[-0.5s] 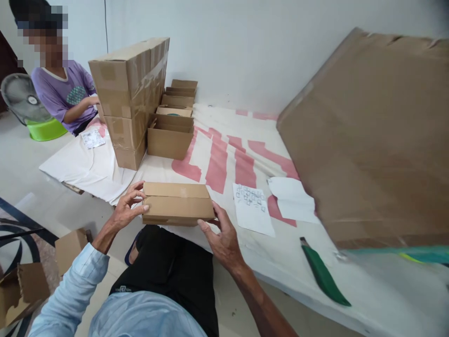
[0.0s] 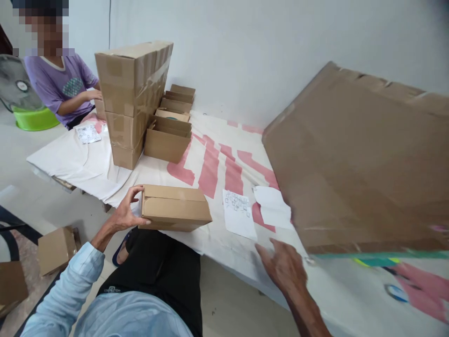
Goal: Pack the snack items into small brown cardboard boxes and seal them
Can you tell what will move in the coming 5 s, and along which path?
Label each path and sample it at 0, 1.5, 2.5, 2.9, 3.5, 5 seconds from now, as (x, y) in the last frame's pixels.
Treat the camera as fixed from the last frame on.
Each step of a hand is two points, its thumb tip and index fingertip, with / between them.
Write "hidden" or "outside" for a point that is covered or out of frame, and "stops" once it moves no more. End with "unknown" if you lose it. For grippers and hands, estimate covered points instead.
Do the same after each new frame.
small brown cardboard box: (175, 208) (198, 206) (199, 213) (199, 214) (199, 214) (170, 200)
left hand: (153, 224)/(147, 190) (190, 231)/(186, 187) (201, 235)/(200, 192) (201, 235)/(199, 192) (199, 234)/(198, 192) (152, 211)/(144, 181)
right hand: (256, 243)/(261, 240) (224, 206)/(211, 200) (204, 204)/(201, 212) (202, 199)/(200, 206) (204, 202)/(201, 212) (239, 204)/(237, 206)

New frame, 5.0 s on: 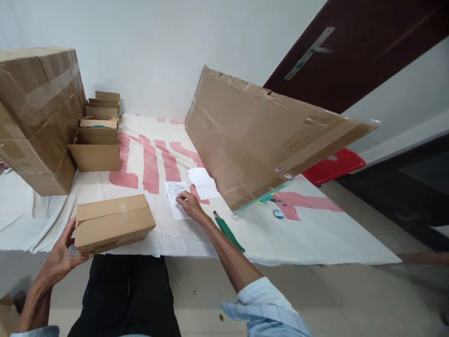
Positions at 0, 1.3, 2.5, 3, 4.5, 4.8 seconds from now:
small brown cardboard box: (114, 224) (125, 223) (123, 231) (123, 231) (112, 238) (113, 237)
green utility knife: (228, 231) (228, 231) hidden hidden (223, 233) (189, 226)
left hand: (93, 247)/(80, 213) (97, 255)/(85, 215) (136, 251)/(113, 211) (103, 263)/(89, 221) (85, 248)/(78, 240) (85, 248)/(80, 238)
right hand: (178, 199)/(178, 201) (173, 204)/(173, 209) (125, 217)/(128, 229) (138, 219)/(131, 206) (226, 239)/(226, 236) (195, 225)/(192, 224)

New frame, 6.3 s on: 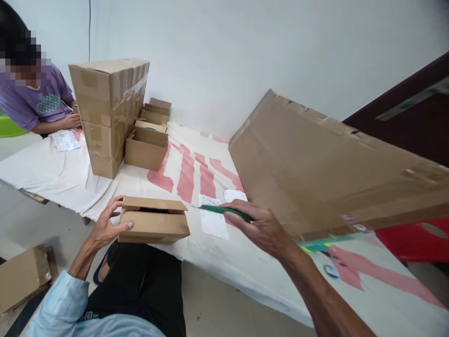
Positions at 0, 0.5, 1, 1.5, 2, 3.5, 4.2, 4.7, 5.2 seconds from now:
small brown cardboard box: (153, 220) (154, 217) (153, 213) (152, 213) (153, 213) (161, 218) (160, 218) (170, 227) (170, 227)
green utility knife: (226, 212) (227, 243) (249, 263) stops
red and clear snack packet: hidden hidden hidden hidden hidden (154, 220) (161, 210) (181, 184) (178, 144)
left hand: (132, 223)/(129, 208) (132, 225)/(131, 195) (130, 231)/(125, 192) (133, 232)/(130, 193) (133, 233)/(130, 192) (143, 222)/(134, 194) (141, 219)/(132, 190) (158, 189)/(153, 165) (164, 149)/(157, 140)
right hand: (222, 210)/(216, 211) (215, 238)/(213, 232) (180, 214)/(184, 207) (163, 211)/(157, 208) (168, 214)/(160, 211) (169, 221)/(165, 216) (176, 203)/(174, 212) (208, 177)/(209, 185) (198, 148)/(190, 153)

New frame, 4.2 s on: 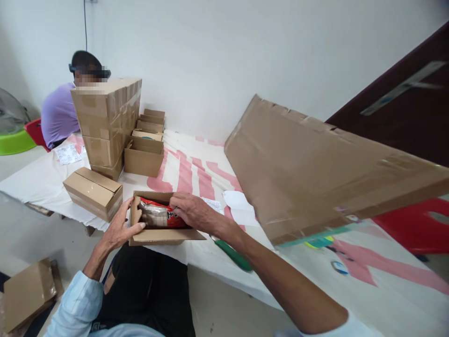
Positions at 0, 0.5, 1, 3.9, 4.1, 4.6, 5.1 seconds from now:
small brown cardboard box: (161, 222) (169, 228) (169, 228) (175, 217) (178, 218) (178, 213) (179, 213)
red and clear snack packet: (161, 214) (177, 188) (173, 152) (146, 168) (147, 167) (144, 162) (149, 151)
left hand: (143, 223)/(134, 197) (156, 193)/(152, 172) (160, 157)/(154, 149) (150, 169)/(147, 176) (151, 170)/(149, 177) (148, 164)/(146, 171) (154, 155)/(151, 155)
right hand: (175, 207)/(174, 215) (201, 179)/(202, 187) (191, 154)/(185, 159) (188, 201)/(181, 200) (192, 197)/(185, 202) (193, 197)/(185, 203) (198, 195)/(191, 203)

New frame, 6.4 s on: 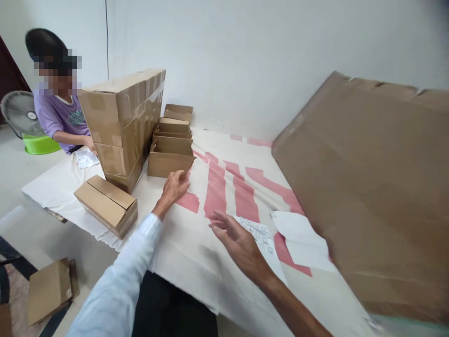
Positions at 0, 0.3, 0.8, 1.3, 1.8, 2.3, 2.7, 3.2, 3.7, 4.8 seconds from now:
small brown cardboard box: (107, 205) (107, 205) (153, 223) (185, 245) (201, 256) (187, 262) (207, 259) (188, 257) (198, 252) (164, 242)
left hand: (191, 184)/(188, 174) (87, 184)/(79, 179) (125, 233)/(119, 201) (156, 268)/(152, 215) (172, 285)/(169, 232) (190, 293)/(187, 238) (184, 291)/(182, 235) (191, 290)/(188, 235) (166, 278)/(162, 229) (143, 256)/(141, 217)
right hand: (212, 224)/(209, 214) (216, 277)/(206, 258) (198, 266)/(198, 237) (225, 290)/(222, 262) (263, 293)/(260, 271) (190, 256)/(193, 259) (242, 272)/(231, 279) (191, 250)/(191, 256) (303, 252)/(301, 260) (260, 239)/(255, 241)

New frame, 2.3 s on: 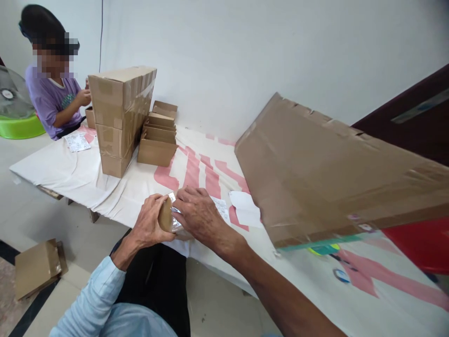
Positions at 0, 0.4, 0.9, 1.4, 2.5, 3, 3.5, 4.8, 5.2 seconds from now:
small brown cardboard box: (170, 216) (185, 213) (172, 213) (179, 211) (153, 210) (153, 211) hidden (168, 211) (167, 212)
green utility knife: (232, 248) (232, 248) (232, 248) (232, 248) (232, 248) (232, 248) (232, 248) (230, 245) (204, 213)
left hand: (173, 235)/(172, 197) (168, 235)/(168, 196) (173, 233)/(173, 195) (156, 229)/(153, 195) (137, 218)/(135, 189) (136, 217)/(133, 191) unknown
right hand: (173, 209)/(176, 211) (204, 191)/(199, 198) (174, 205)/(174, 209) (237, 189)/(236, 195) (220, 207)/(217, 209) (218, 209)/(215, 207) (217, 210)/(215, 207) (233, 252)/(233, 248) (212, 215)/(203, 215)

